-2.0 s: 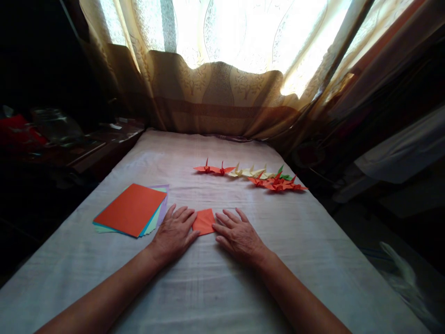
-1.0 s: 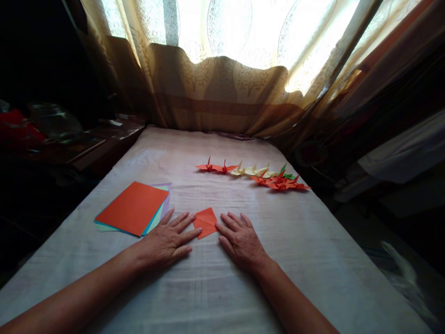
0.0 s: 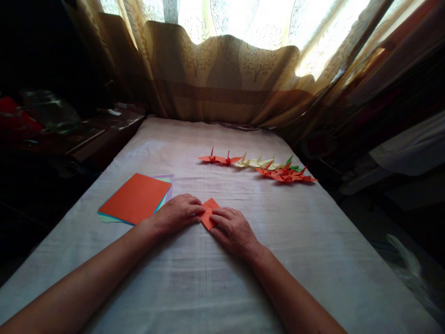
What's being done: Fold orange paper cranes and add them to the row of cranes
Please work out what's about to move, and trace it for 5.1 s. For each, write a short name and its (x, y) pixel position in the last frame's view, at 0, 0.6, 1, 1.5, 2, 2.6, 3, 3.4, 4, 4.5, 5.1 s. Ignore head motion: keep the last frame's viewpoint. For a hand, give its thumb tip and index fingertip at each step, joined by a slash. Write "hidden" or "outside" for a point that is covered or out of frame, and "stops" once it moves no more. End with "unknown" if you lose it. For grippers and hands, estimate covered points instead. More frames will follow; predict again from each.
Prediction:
left hand: (199, 219)/(203, 214) (202, 217)/(201, 217) (200, 215)/(198, 217) (198, 213)/(197, 216) (207, 223)/(203, 225) (199, 223)/(198, 227) (199, 219)/(199, 216) (202, 221)/(203, 221) (200, 218)/(199, 221) stops
right hand: (211, 228)/(208, 220) (214, 223)/(211, 223) (211, 228)/(212, 224) (220, 221)/(219, 215) (216, 221)/(215, 222) (219, 221)/(217, 221) (218, 219)/(219, 222) (218, 220)/(220, 223) (218, 219)/(219, 223) (225, 217)/(219, 218) (214, 237)/(209, 223)

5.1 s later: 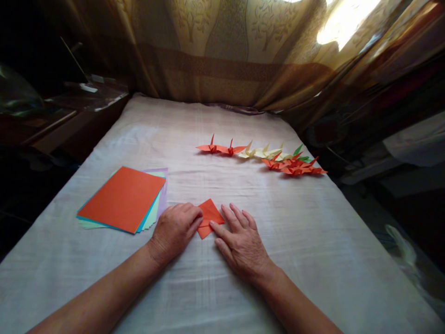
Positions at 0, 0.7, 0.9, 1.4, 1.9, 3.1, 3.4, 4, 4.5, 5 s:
left hand: (199, 218)/(198, 221) (199, 223)/(198, 216) (196, 224)/(196, 218) (197, 221)/(196, 226) (208, 232)/(204, 223) (200, 222)/(207, 211) (201, 222)/(207, 211) (204, 222)/(207, 213) stops
right hand: (216, 239)/(210, 223) (226, 236)/(220, 221) (227, 235)/(220, 222) (216, 204)/(210, 203) (228, 215)/(219, 213) (221, 217)/(215, 219) (217, 213)/(215, 216) (214, 210)/(215, 214) stops

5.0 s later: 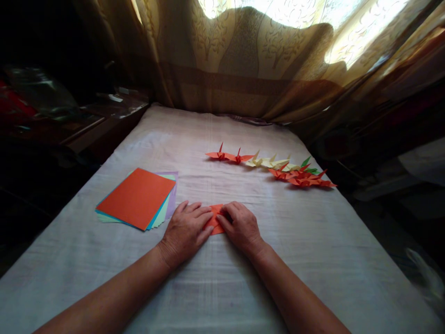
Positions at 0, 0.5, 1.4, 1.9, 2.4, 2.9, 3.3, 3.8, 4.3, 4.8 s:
folded orange origami paper: (216, 220) (217, 219) (214, 220) (218, 221) (220, 222) (216, 221) (213, 213) stops
left hand: (210, 226)/(214, 218) (211, 226)/(213, 218) (205, 230)/(212, 216) (208, 228)/(213, 230) (206, 219)/(212, 222) (209, 225)/(212, 225) (205, 226)/(209, 227) (207, 220)/(202, 224) stops
right hand: (220, 214)/(222, 218) (220, 216)/(225, 217) (217, 232)/(215, 210) (228, 218)/(223, 211) (239, 223)/(230, 219) (223, 229)/(218, 230) (218, 226)/(216, 227) (220, 220)/(221, 223) stops

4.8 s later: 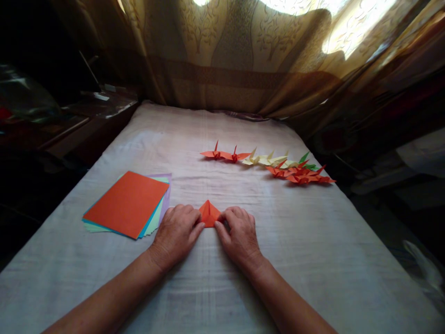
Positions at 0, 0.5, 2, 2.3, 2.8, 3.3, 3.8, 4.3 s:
folded orange origami paper: (209, 214) (209, 214) (208, 215) (208, 213) (208, 215) (211, 215) (212, 224) (217, 222)
left hand: (202, 224)/(197, 227) (201, 223)/(197, 227) (198, 224)/(197, 226) (197, 223)/(196, 225) (193, 220)/(199, 220) (204, 225)/(205, 222) (204, 224)/(202, 210) (198, 226)/(207, 217)
right hand: (219, 222)/(219, 224) (221, 223)/(219, 225) (220, 222)/(216, 221) (211, 220)/(217, 220) (224, 218)/(222, 209) (226, 221)/(221, 214) (223, 224)/(218, 222) (228, 220)/(227, 204)

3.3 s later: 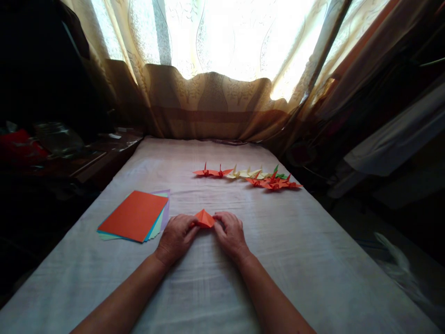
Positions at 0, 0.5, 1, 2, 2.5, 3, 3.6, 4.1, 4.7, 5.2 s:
folded orange origami paper: (204, 220) (204, 224) (208, 224) (212, 218) stops
left hand: (198, 228)/(199, 226) (197, 222)/(196, 214) (194, 227)/(201, 221) (209, 229)/(209, 227) (209, 227)/(209, 228) (205, 221)/(203, 226) (207, 224)/(211, 224) (207, 227)/(211, 223) (207, 237)/(211, 226) (204, 239)/(207, 227)
right hand: (217, 225)/(212, 219) (213, 224)/(209, 223) (218, 222)/(216, 210) (223, 227)/(216, 221) (218, 224)/(215, 223) (220, 218)/(221, 223) (221, 219)/(221, 222) (216, 221)/(220, 220) stops

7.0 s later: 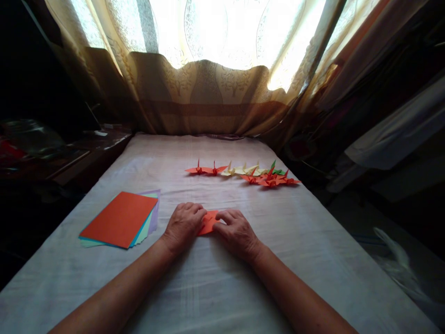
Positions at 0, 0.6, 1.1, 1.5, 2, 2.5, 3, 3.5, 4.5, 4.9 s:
left hand: (202, 221)/(205, 219) (199, 237)/(205, 233) (202, 235)/(204, 234) (201, 236)/(204, 234) (201, 230)/(206, 227) (202, 231)/(208, 230) (205, 229)/(205, 229) (205, 230)/(208, 229) (200, 234)/(206, 229) (197, 235)/(205, 230)
right hand: (215, 227)/(214, 229) (218, 230)/(215, 229) (220, 237)/(215, 230) (217, 227)/(216, 228) (217, 223)/(218, 226) (218, 223)/(219, 227) (218, 223)/(219, 227) (212, 224)/(215, 226) (208, 236)/(203, 220) (215, 231)/(215, 215)

